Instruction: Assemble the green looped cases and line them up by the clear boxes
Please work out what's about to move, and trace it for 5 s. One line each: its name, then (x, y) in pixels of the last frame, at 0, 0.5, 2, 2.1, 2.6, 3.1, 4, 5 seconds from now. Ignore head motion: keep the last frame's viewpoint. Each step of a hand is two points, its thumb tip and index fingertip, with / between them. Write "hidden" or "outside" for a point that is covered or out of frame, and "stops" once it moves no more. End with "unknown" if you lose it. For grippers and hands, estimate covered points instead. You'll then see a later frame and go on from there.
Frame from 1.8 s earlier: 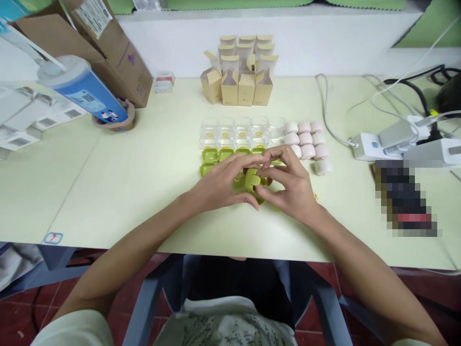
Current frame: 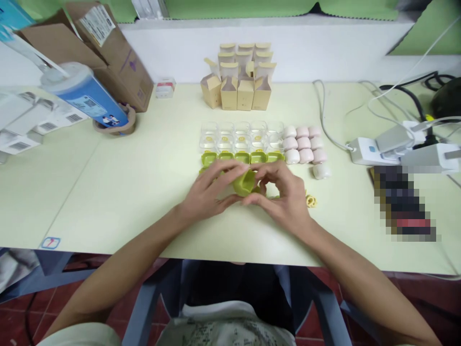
green plastic case: (245, 182) (244, 192) (242, 179) (243, 169) (245, 175) stops
green plastic case: hidden hidden (255, 198) (255, 198) (255, 198) (254, 196) (229, 189) (233, 191)
left hand: (246, 197)/(247, 164) (248, 203)/(253, 180) (245, 195)/(241, 164) (235, 185)/(228, 150) (201, 158)/(204, 154) (201, 157)/(203, 154) (246, 206)/(235, 178) (250, 213)/(238, 180)
right hand: (240, 194)/(258, 177) (253, 186)/(248, 191) (252, 190)/(248, 186) (253, 182)/(249, 183) (255, 179)/(248, 180) (254, 199)/(250, 184) (244, 191)/(242, 191) (244, 191)/(245, 195)

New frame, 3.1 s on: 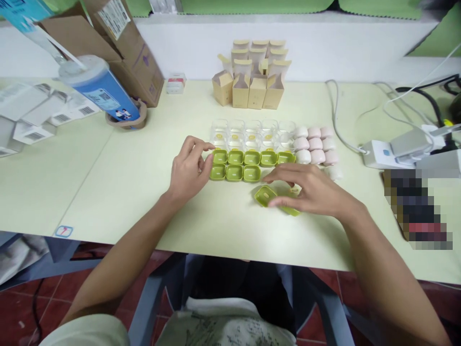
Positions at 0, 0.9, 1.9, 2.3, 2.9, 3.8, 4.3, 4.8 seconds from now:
green plastic case: (265, 196) (241, 188) (245, 189) (253, 199) (244, 186) (258, 186) (269, 175) (269, 172)
left hand: (213, 155)/(215, 151) (257, 205)/(247, 177) (260, 213)/(250, 179) (264, 225)/(264, 188) (259, 215)/(250, 169) (250, 195)/(242, 162) (212, 157)/(211, 149) (214, 157)/(211, 149)
right hand: (265, 199)/(260, 184) (256, 190)/(255, 191) (256, 190)/(256, 194) (259, 210)/(262, 177) (259, 173)/(240, 192) (266, 197)/(261, 191) (280, 181)/(273, 180) (289, 213)/(282, 195)

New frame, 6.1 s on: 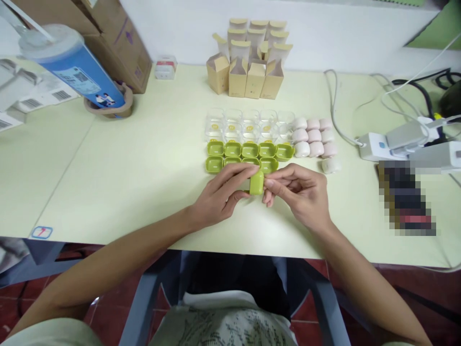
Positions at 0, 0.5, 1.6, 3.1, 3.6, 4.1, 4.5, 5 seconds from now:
green plastic case: (256, 182) (258, 185) (263, 194) (258, 185) (257, 189) (278, 188) (287, 168) (285, 168)
left hand: (251, 197)/(263, 169) (253, 201)/(261, 172) (248, 199)/(268, 180) (254, 197)/(266, 174) (259, 203)/(267, 171) (250, 191)/(255, 169) (213, 153)/(212, 144) (212, 148)/(208, 142)
right hand: (263, 186)/(265, 182) (267, 189)/(269, 183) (266, 200)/(254, 178) (301, 194)/(294, 190) (304, 196)/(299, 187) (283, 194)/(278, 195) (292, 175)/(286, 175) (303, 176)/(299, 169)

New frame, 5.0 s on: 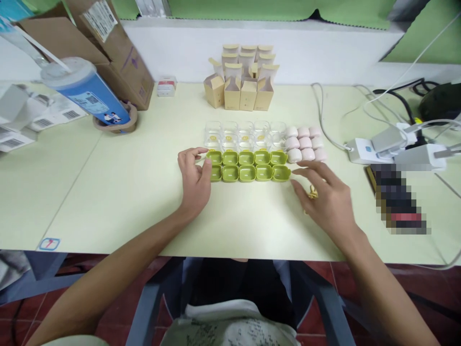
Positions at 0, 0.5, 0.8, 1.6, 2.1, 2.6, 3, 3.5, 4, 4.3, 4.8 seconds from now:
bunch of yellow loops: (313, 193) (313, 193) (309, 192) (353, 193) (388, 194) (352, 194) (339, 194) hidden hidden hidden (307, 194)
left hand: (211, 158)/(207, 152) (201, 161)/(200, 157) (204, 162)/(202, 159) (205, 164)/(198, 157) (204, 165)/(199, 158) (204, 165)/(199, 157) (203, 164)/(198, 158) (202, 160)/(197, 154) (206, 149)/(199, 134) (206, 149)/(200, 134) (197, 119)/(189, 113)
right hand: (297, 180)/(292, 174) (316, 212)/(312, 199) (298, 212)/(289, 191) (312, 201)/(317, 215) (387, 165)/(392, 184) (354, 178)/(352, 189) (345, 173)/(341, 186) (294, 178)/(295, 185) (289, 178)/(288, 172) (285, 179)/(281, 173) (286, 135)/(280, 134)

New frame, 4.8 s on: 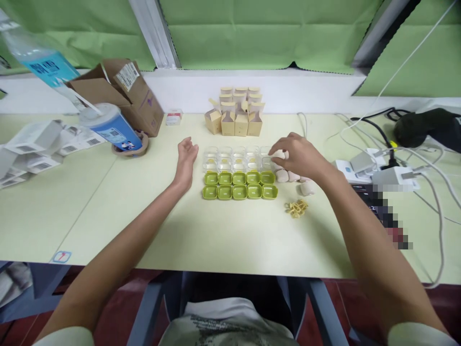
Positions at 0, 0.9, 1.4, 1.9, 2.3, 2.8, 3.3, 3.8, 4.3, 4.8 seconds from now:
green plastic case: (210, 193) (210, 193) (210, 193) (210, 193) (210, 193) (210, 193) (206, 199) (233, 183) (242, 189) (246, 200)
single yellow loop: hidden hidden hidden hidden hidden (303, 203) (307, 193) (277, 168) (264, 189) (252, 201)
left hand: (198, 147)/(192, 140) (198, 149)/(200, 143) (191, 145)/(194, 144) (192, 143)/(195, 145) (195, 172)/(197, 171) (203, 202)/(204, 198) (203, 206)/(197, 206) (237, 189)/(233, 173) (237, 200)/(244, 182) (237, 199)/(251, 184)
right hand: (274, 159)/(269, 157) (280, 127)/(290, 135) (292, 182)/(298, 179) (297, 210)/(294, 208) (290, 210)/(287, 211) (301, 199)/(299, 199) (311, 193)/(303, 185) (271, 169)/(267, 160) (263, 191)/(263, 183) (251, 204)/(248, 201)

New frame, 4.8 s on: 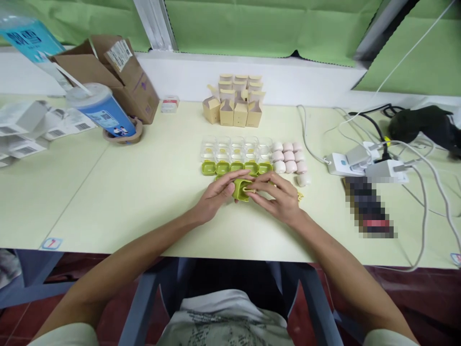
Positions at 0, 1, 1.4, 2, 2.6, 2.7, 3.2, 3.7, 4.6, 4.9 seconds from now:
green plastic case: (243, 189) (245, 193) (245, 190) (244, 186) (247, 192) (249, 193) (246, 192) (242, 188) (248, 181) (258, 172)
single yellow loop: (249, 190) hidden hidden (241, 181) (240, 183) (240, 184) (238, 181) (236, 178) (254, 176) (269, 172)
left hand: (234, 188)/(249, 173) (242, 193)/(250, 183) (244, 195)/(252, 177) (239, 188)/(243, 172) (240, 189)/(243, 179) (240, 188)/(244, 183) (239, 186)/(240, 183) (234, 180)/(236, 175) (221, 182)/(223, 171) (202, 181)/(204, 181)
right hand: (248, 193)/(246, 189) (246, 194)/(243, 193) (245, 193)/(243, 190) (245, 188)/(246, 173) (243, 192)/(249, 181) (243, 192)/(249, 182) (243, 195)/(246, 182) (251, 186)/(243, 178) (247, 190)/(247, 171) (255, 180)/(257, 160)

